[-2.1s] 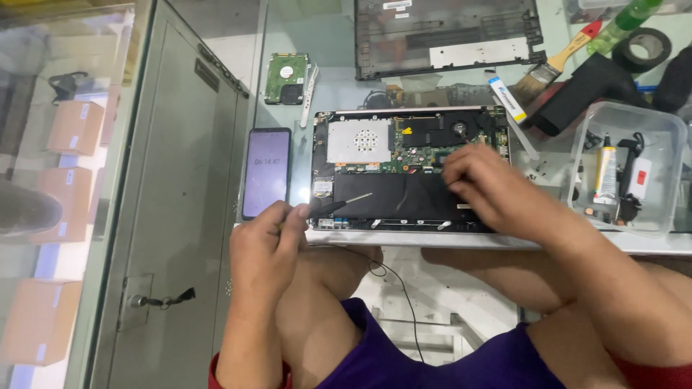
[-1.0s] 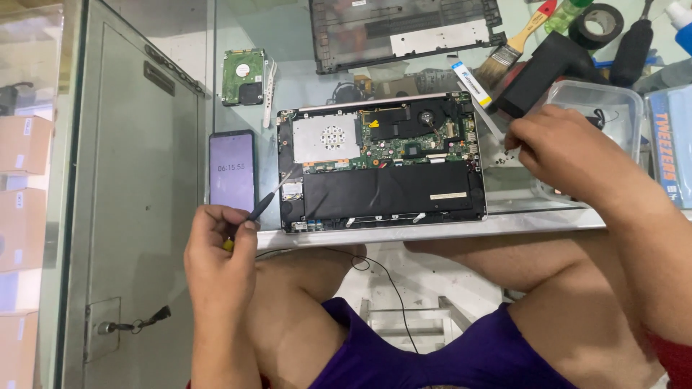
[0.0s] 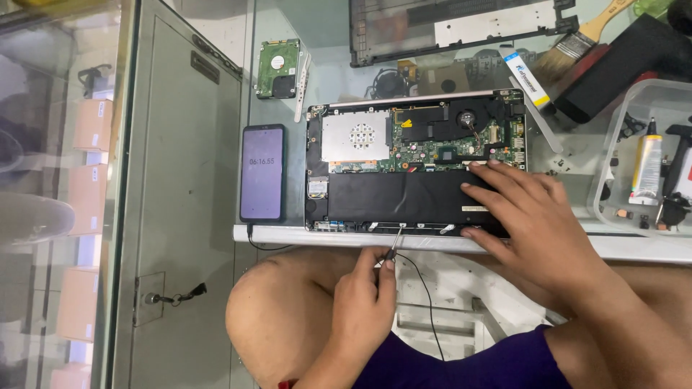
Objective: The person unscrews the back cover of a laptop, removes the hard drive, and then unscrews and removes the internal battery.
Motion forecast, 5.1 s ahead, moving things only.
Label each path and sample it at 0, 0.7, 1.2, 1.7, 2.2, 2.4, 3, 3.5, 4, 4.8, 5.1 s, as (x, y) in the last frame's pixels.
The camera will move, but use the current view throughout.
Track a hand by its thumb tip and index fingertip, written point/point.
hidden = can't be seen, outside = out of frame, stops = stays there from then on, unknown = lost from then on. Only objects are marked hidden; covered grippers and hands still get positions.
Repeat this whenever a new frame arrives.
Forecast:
black precision screwdriver with yellow cap: (390, 255) (394, 252) (392, 247) (394, 249) (396, 251) (380, 238) (409, 201) (412, 203) (420, 227) hidden hidden
left hand: (386, 266)/(390, 258) (392, 261)/(394, 253) (389, 260)/(386, 243) (387, 260)/(397, 232) (395, 270)/(389, 241) (379, 262)/(377, 250) (413, 220)/(415, 187) (416, 210)/(428, 191) (414, 233)/(429, 211) (395, 232)/(398, 238) (412, 222)/(385, 235)
right hand: (467, 233)/(464, 190) (468, 228)/(463, 192) (471, 228)/(463, 191) (469, 229)/(463, 193) (469, 228)/(464, 192) (469, 227)/(463, 192) (421, 220)/(407, 208) (410, 223)/(407, 216) (416, 236)/(412, 223) (423, 235)/(420, 241) (415, 222)/(412, 215)

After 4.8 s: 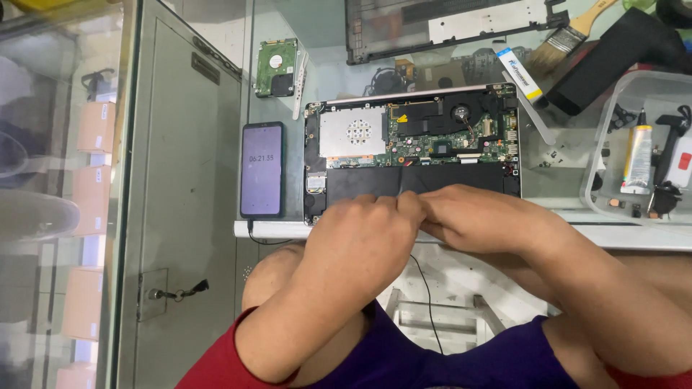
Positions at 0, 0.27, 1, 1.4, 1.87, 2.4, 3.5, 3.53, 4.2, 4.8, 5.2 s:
black precision screwdriver with yellow cap: hidden hidden hidden hidden (399, 215) (412, 205) (384, 203) (378, 200) (307, 171) (324, 177) (319, 180)
left hand: (392, 221)/(395, 227) (408, 211)/(382, 225) (398, 215)/(390, 211) (425, 217)/(406, 188) (420, 217)/(400, 195) (420, 214)/(414, 188) (406, 204)/(365, 214) (395, 199)/(357, 212) (275, 167)/(273, 185) (291, 176)/(291, 184) (283, 192)/(287, 189)
right hand: (420, 226)/(417, 231) (412, 213)/(408, 206) (407, 219)/(408, 224) (411, 219)/(401, 210) (406, 222)/(406, 216) (417, 216)/(403, 204) (407, 219)/(411, 212) (413, 224)/(411, 213) (476, 173)/(479, 171) (552, 152)/(563, 156) (570, 165)/(543, 153)

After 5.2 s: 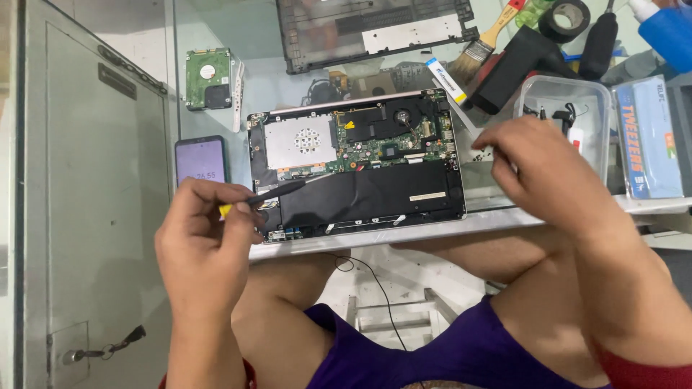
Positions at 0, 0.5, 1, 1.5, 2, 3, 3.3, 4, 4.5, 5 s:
black precision screwdriver with yellow cap: (276, 192) (369, 241) (392, 248) (396, 252) (378, 252) (341, 249) (350, 248) (352, 247) (346, 258) (388, 220)
left hand: (236, 210)/(241, 205) (363, 252)/(359, 250) (389, 259)/(389, 247) (398, 265)/(394, 253) (379, 267)/(374, 253) (346, 253)/(338, 251) (351, 252)/(351, 260) (349, 250)/(354, 263) (347, 262)/(350, 269) (402, 218)/(407, 209)
right hand: (500, 157)/(477, 149) (447, 217)/(441, 181) (441, 209)/(436, 178) (441, 210)/(437, 181) (441, 212)/(437, 184) (441, 213)/(437, 185) (441, 212)/(436, 184) (441, 215)/(436, 180) (443, 217)/(439, 180) (443, 227)/(442, 183)

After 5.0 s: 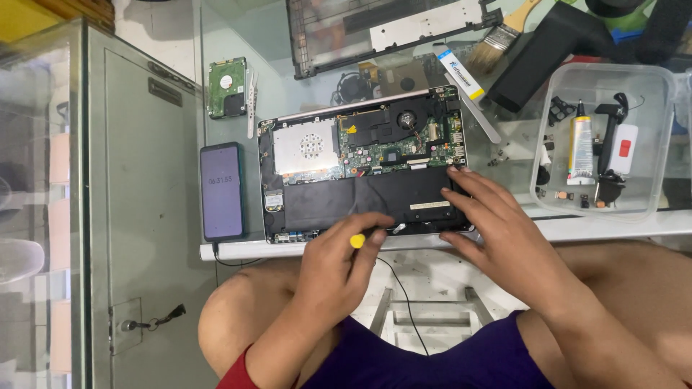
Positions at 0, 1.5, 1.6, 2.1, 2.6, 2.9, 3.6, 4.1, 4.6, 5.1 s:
black precision screwdriver with yellow cap: (365, 234) (419, 219) (426, 221) (413, 217) hidden hidden hidden hidden hidden hidden
left hand: (379, 234)/(388, 224) (416, 227)/(414, 215) (418, 229)/(413, 220) (419, 217)/(406, 211) (390, 214)/(412, 216) (406, 207)/(406, 221) (410, 222)/(422, 216) (410, 216)/(413, 213) (398, 214)/(408, 237) (401, 212)/(408, 235)
right hand: (442, 239)/(441, 192) (474, 213)/(464, 199) (441, 224)/(435, 193) (411, 220)/(403, 220) (412, 230)/(413, 218) (433, 219)/(440, 220) (442, 223)/(444, 236) (429, 229)/(432, 224) (423, 229)/(446, 222) (428, 219)/(446, 215)

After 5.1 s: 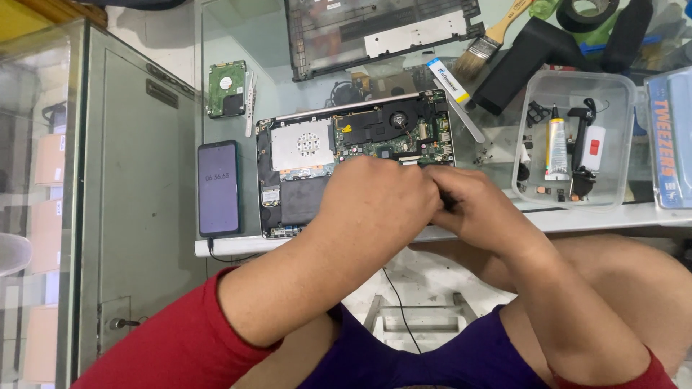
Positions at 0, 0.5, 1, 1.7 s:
left hand: (393, 200)/(400, 221) (393, 194)/(393, 209) (433, 207)/(380, 203) (137, 154)/(159, 151)
right hand: (417, 208)/(434, 204) (423, 208)/(442, 209) (418, 214)/(402, 199) (415, 209)/(405, 176)

